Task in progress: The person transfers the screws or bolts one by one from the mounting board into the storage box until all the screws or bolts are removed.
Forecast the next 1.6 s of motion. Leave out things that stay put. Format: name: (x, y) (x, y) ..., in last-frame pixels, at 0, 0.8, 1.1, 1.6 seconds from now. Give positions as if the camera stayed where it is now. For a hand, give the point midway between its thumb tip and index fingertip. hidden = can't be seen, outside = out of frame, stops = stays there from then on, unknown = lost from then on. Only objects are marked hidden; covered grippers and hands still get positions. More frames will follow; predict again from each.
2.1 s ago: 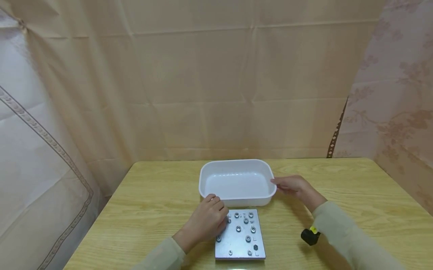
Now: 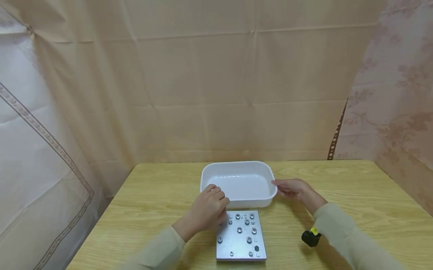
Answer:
left hand: (226, 207) (224, 183) (223, 178) (225, 176)

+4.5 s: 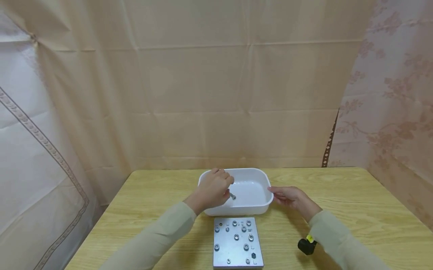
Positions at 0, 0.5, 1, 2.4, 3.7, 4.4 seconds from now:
left hand: (231, 187) (232, 202) (230, 218) (230, 229) stops

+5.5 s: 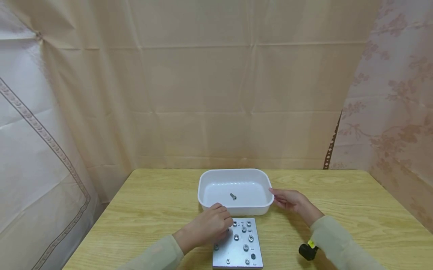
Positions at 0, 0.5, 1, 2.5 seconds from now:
left hand: (230, 227) (229, 226) (226, 222) (226, 189)

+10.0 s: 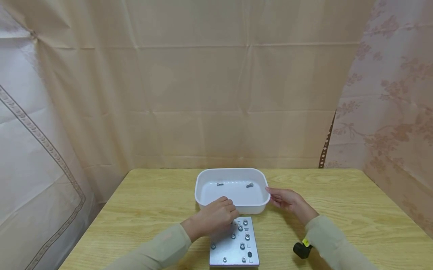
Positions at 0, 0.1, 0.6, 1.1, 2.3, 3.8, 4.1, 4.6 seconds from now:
silver socket bolt: hidden hidden (231, 214) (230, 194) hidden (232, 190) stops
left hand: (235, 220) (235, 219) (234, 211) (231, 194) (228, 179) (232, 176) (231, 177) (236, 189)

